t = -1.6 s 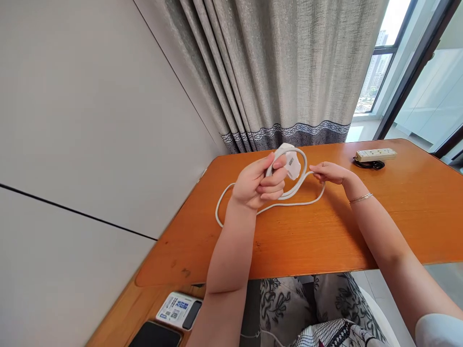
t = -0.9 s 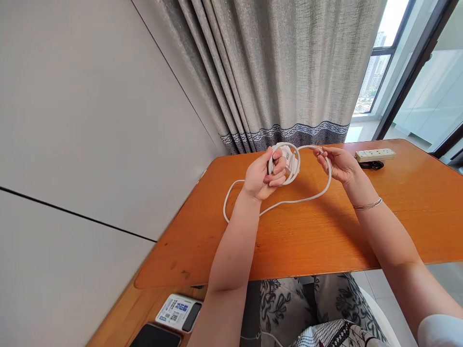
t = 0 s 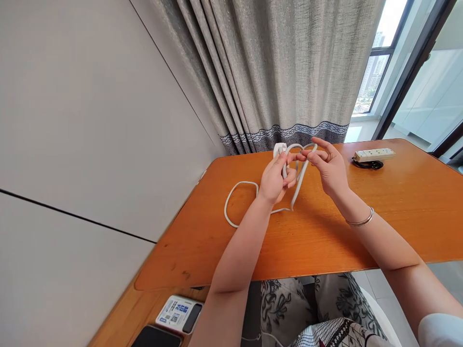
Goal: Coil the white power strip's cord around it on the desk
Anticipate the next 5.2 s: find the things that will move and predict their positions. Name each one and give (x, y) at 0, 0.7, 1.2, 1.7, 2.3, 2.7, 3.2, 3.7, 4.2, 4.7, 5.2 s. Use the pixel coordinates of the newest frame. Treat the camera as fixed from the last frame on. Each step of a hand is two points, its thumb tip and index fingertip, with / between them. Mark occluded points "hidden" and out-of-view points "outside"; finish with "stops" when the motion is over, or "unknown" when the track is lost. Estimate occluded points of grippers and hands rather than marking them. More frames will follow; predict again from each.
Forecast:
white power strip with white cord: (281, 153) (290, 156) (288, 156) (289, 169) (297, 166) (298, 161) (256, 152) (272, 154) (290, 161) stops
left hand: (288, 149)/(289, 163) (284, 153)/(283, 164) (287, 153)/(288, 163) (289, 157)/(298, 164) (292, 160)/(297, 163) (294, 161)/(297, 167) (254, 144)/(259, 149) (253, 145)/(255, 151) (274, 153)/(269, 160) (280, 157)/(279, 161) (285, 156)/(290, 158)
right hand: (305, 152)/(311, 141) (322, 139)/(309, 157) (320, 139)/(308, 159) (315, 144)/(315, 165) (316, 138)/(314, 165) (312, 144)/(311, 167) (283, 185)/(276, 202) (289, 198)/(300, 211) (310, 143)/(299, 162) (309, 149)/(304, 168) (304, 157)/(298, 144)

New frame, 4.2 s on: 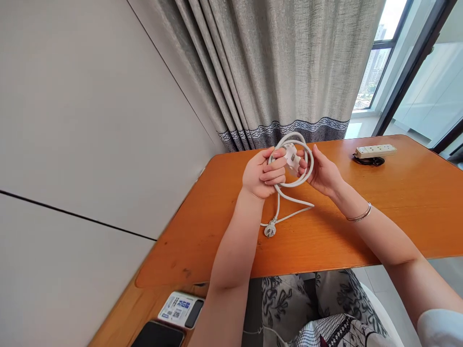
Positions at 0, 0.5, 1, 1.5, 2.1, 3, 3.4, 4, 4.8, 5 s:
left hand: (274, 149)/(269, 156) (280, 153)/(279, 157) (285, 153)/(290, 154) (289, 155)/(292, 159) (288, 156)/(287, 159) (281, 155)/(280, 162) (288, 155)/(288, 164) (307, 161)/(307, 171) (287, 155)/(290, 158) (288, 155)/(292, 155)
right hand: (311, 138)/(299, 158) (309, 145)/(304, 164) (305, 154)/(299, 140) (303, 154)/(297, 145) (305, 152)/(297, 143) (307, 171)/(315, 173) (320, 142)/(310, 150) (305, 157)/(302, 140) (301, 156)/(300, 134) (305, 153)/(301, 135)

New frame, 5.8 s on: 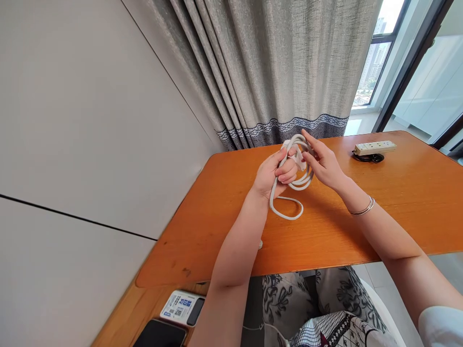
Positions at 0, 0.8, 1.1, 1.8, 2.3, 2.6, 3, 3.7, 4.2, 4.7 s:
white power strip with white cord: (295, 154) (270, 149) (298, 160) (287, 157) (270, 155) (286, 155) (285, 158) (294, 138) (305, 135) (313, 125)
left hand: (283, 147)/(287, 155) (255, 138)/(258, 145) (300, 156)/(298, 168) (283, 144)/(290, 153) (249, 135)/(254, 145) (266, 142)/(268, 153) (269, 147)/(269, 156) (268, 142)/(272, 160) (278, 144)/(288, 158) (280, 142)/(282, 157)
right hand: (302, 153)/(299, 132) (316, 165)/(327, 168) (319, 148)/(325, 151) (282, 192)/(277, 167) (286, 208)/(289, 206) (296, 164)/(299, 150) (297, 163)/(287, 167) (303, 158)/(302, 152) (322, 141)/(313, 152) (310, 148)/(313, 140)

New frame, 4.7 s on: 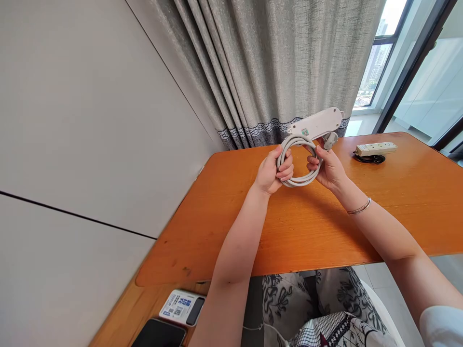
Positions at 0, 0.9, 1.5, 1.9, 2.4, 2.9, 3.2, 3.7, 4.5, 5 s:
white power strip with white cord: (315, 125) (290, 119) (316, 170) (317, 166) (319, 178) (316, 184) (315, 184) (310, 170) (372, 181) (387, 179)
left hand: (282, 141)/(284, 157) (286, 158)/(282, 132) (287, 165)/(297, 157) (289, 165)/(298, 152) (291, 173)/(302, 163) (298, 174)/(296, 160) (303, 187)/(296, 161) (301, 177)/(294, 153) (290, 163)/(290, 160) (292, 174)/(290, 173)
right hand: (312, 148)/(315, 141) (304, 154)/(301, 144) unknown

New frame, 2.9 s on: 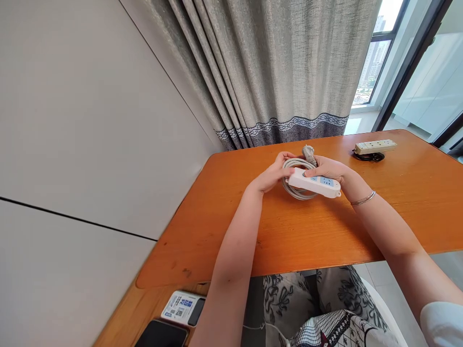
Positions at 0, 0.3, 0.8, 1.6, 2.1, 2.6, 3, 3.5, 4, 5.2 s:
white power strip with white cord: (315, 183) (312, 184) (308, 170) (371, 180) (387, 178) (402, 176) (399, 179) (397, 181) (400, 180) (396, 179)
left hand: (296, 174)/(294, 160) (302, 186)/(295, 160) (300, 177)/(292, 153) (289, 163)/(289, 160) (291, 173)/(289, 172) (288, 174)/(287, 173) (287, 174)/(285, 173) (288, 176)/(287, 174) (290, 176)/(288, 175) (278, 184)/(278, 179)
right hand: (303, 176)/(295, 164) (301, 169)/(296, 164) (309, 158)/(304, 160) (368, 176)/(370, 177) unknown

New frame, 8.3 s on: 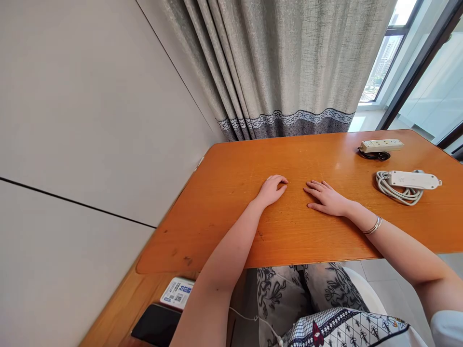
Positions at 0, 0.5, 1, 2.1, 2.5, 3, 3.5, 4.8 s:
white power strip with white cord: (414, 180) (414, 180) (414, 180) (406, 182) (320, 183) (311, 179) (314, 171) (367, 144)
left hand: (285, 186)/(288, 185) (283, 185)/(286, 184) (284, 185)/(287, 184) (284, 185)/(287, 184) (295, 186)/(296, 179) (293, 190)/(290, 177) (277, 174)/(278, 163) unknown
right hand: (307, 206)/(303, 189) (307, 206)/(302, 190) (308, 206)/(303, 190) (376, 192)/(381, 194) (306, 196)/(297, 192) (314, 187)/(312, 172) (316, 177)/(315, 163) (354, 152)/(370, 142)

